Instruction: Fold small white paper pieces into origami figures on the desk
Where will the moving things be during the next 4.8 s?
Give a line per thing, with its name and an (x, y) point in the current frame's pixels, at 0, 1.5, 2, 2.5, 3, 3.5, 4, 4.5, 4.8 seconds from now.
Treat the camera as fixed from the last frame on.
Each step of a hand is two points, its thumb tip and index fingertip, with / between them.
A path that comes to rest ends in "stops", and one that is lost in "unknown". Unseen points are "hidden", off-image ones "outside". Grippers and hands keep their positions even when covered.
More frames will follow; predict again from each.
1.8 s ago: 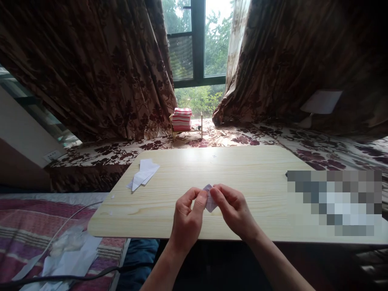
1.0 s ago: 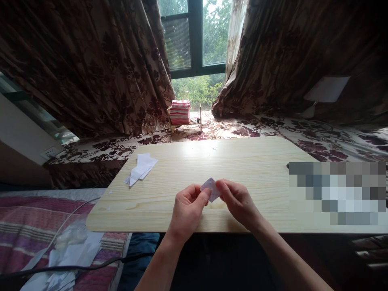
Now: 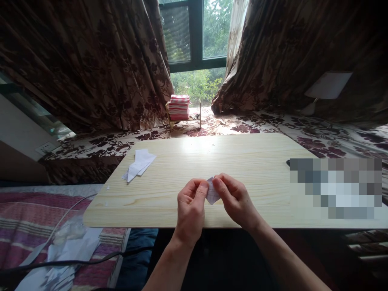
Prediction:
small folded white origami paper: (212, 191) (211, 187) (205, 186) (212, 191) stops
left hand: (207, 181)/(211, 188) (212, 184)/(217, 187) (206, 181)/(206, 181) (210, 184)/(211, 186) (212, 183)/(213, 184) (212, 184)/(213, 185) (210, 184)/(213, 191) stops
right hand: (215, 180)/(217, 194) (216, 190)/(210, 176) (213, 189)/(216, 192) (218, 187)/(218, 187) (220, 187)/(217, 185) (217, 188)/(215, 188) (217, 188)/(215, 189) (219, 189)/(211, 188) (219, 189)/(210, 188)

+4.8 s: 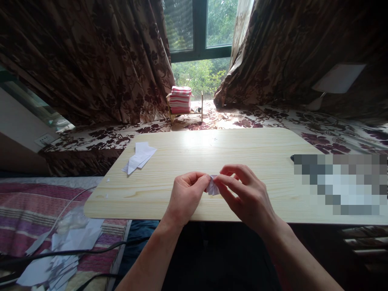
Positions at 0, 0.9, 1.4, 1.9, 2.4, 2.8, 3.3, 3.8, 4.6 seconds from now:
small folded white origami paper: (212, 185) (215, 188) (213, 188) (215, 186) (217, 186) (216, 184) (210, 176) stops
left hand: (211, 177)/(214, 185) (215, 178)/(217, 185) (214, 176)/(217, 185) (212, 177)/(216, 183) (213, 178)/(217, 182) (212, 183)/(213, 189) (206, 178)/(206, 181) (207, 180)/(208, 183) (209, 183)/(212, 190)
right hand: (222, 182)/(213, 181) (220, 183)/(219, 184) (221, 184)/(215, 183) (223, 180)/(219, 175) (215, 182)/(214, 187) (219, 177)/(217, 184) (217, 188)/(209, 183) (217, 187)/(207, 184) (218, 185)/(214, 185)

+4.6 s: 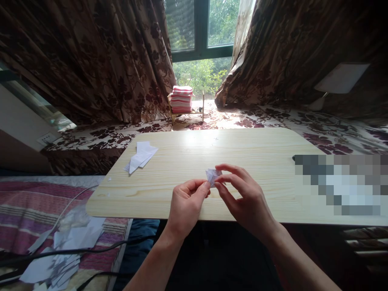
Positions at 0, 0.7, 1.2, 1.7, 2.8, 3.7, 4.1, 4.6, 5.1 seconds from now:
left hand: (211, 182)/(214, 189) (211, 183)/(212, 183) (212, 182)/(212, 183) (211, 184)/(215, 189) (212, 182)/(215, 189) (212, 182)/(214, 185) (207, 179)/(205, 178) (208, 180)/(206, 182) (210, 180)/(205, 178)
right hand: (220, 184)/(216, 184) (217, 180)/(218, 178) (211, 179)/(214, 182) (213, 175)/(215, 185) (215, 182)/(210, 176) (215, 182)/(211, 177) (216, 181)/(212, 175) (216, 182)/(212, 170) (218, 180)/(215, 172)

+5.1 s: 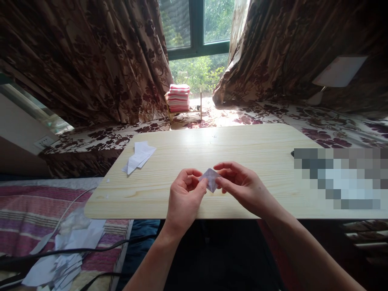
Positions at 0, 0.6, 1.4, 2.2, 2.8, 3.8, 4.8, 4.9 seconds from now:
left hand: (208, 178)/(202, 177) (207, 180)/(205, 182) (205, 173)/(201, 166) unknown
right hand: (215, 178)/(212, 171) (213, 183)/(209, 174) (216, 174)/(213, 175) (218, 174)/(213, 171) (218, 170)/(211, 167) (213, 191)/(212, 176) (219, 184)/(214, 181) (219, 186)/(214, 184)

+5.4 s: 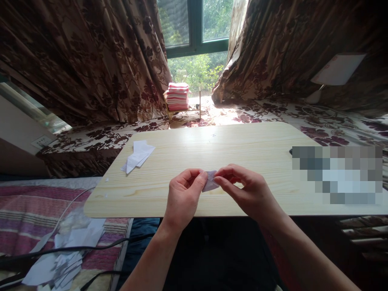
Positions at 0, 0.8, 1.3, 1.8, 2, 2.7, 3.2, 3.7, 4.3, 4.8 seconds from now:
left hand: (208, 172)/(209, 176) (209, 173)/(209, 176) (207, 172)/(208, 175) (205, 174)/(215, 176) (208, 178)/(218, 174) (208, 174)/(213, 187) (214, 180)/(216, 184) (210, 173)/(213, 179) (206, 171)/(211, 179) (209, 172)/(213, 176)
right hand: (216, 179)/(215, 180) (215, 176)/(213, 172) (217, 176)/(214, 169) (218, 176)/(216, 169) (218, 176)/(217, 169) (221, 171)/(222, 166) (220, 171)/(221, 167) (213, 178)/(213, 168) (213, 174)/(218, 192) (219, 169)/(214, 180)

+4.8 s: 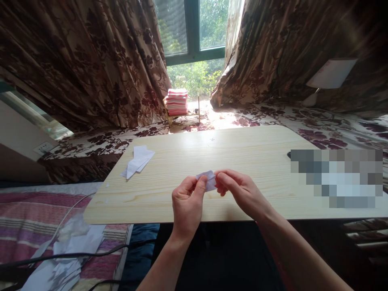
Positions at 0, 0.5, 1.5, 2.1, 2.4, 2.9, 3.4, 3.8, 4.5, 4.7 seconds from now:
small folded white origami paper: (207, 180) (209, 180) (210, 182) (213, 183) (214, 185) (215, 184) (215, 186) (216, 189) stops
left hand: (207, 177)/(211, 181) (202, 178)/(206, 182) (202, 183)/(206, 178) (204, 179)/(212, 174) (209, 179)/(214, 176) (213, 177)/(213, 171) (215, 180)/(217, 186) (219, 183)/(222, 193) (215, 185)/(220, 191) (215, 185)/(218, 196)
right hand: (216, 174)/(211, 185) (212, 183)/(210, 190) (215, 179)/(213, 176) (219, 177)/(215, 176) (217, 177)/(215, 174) (218, 177)/(219, 171) (215, 178)/(213, 174) (215, 177)/(214, 183) (212, 179)/(214, 186) (211, 178)/(215, 188)

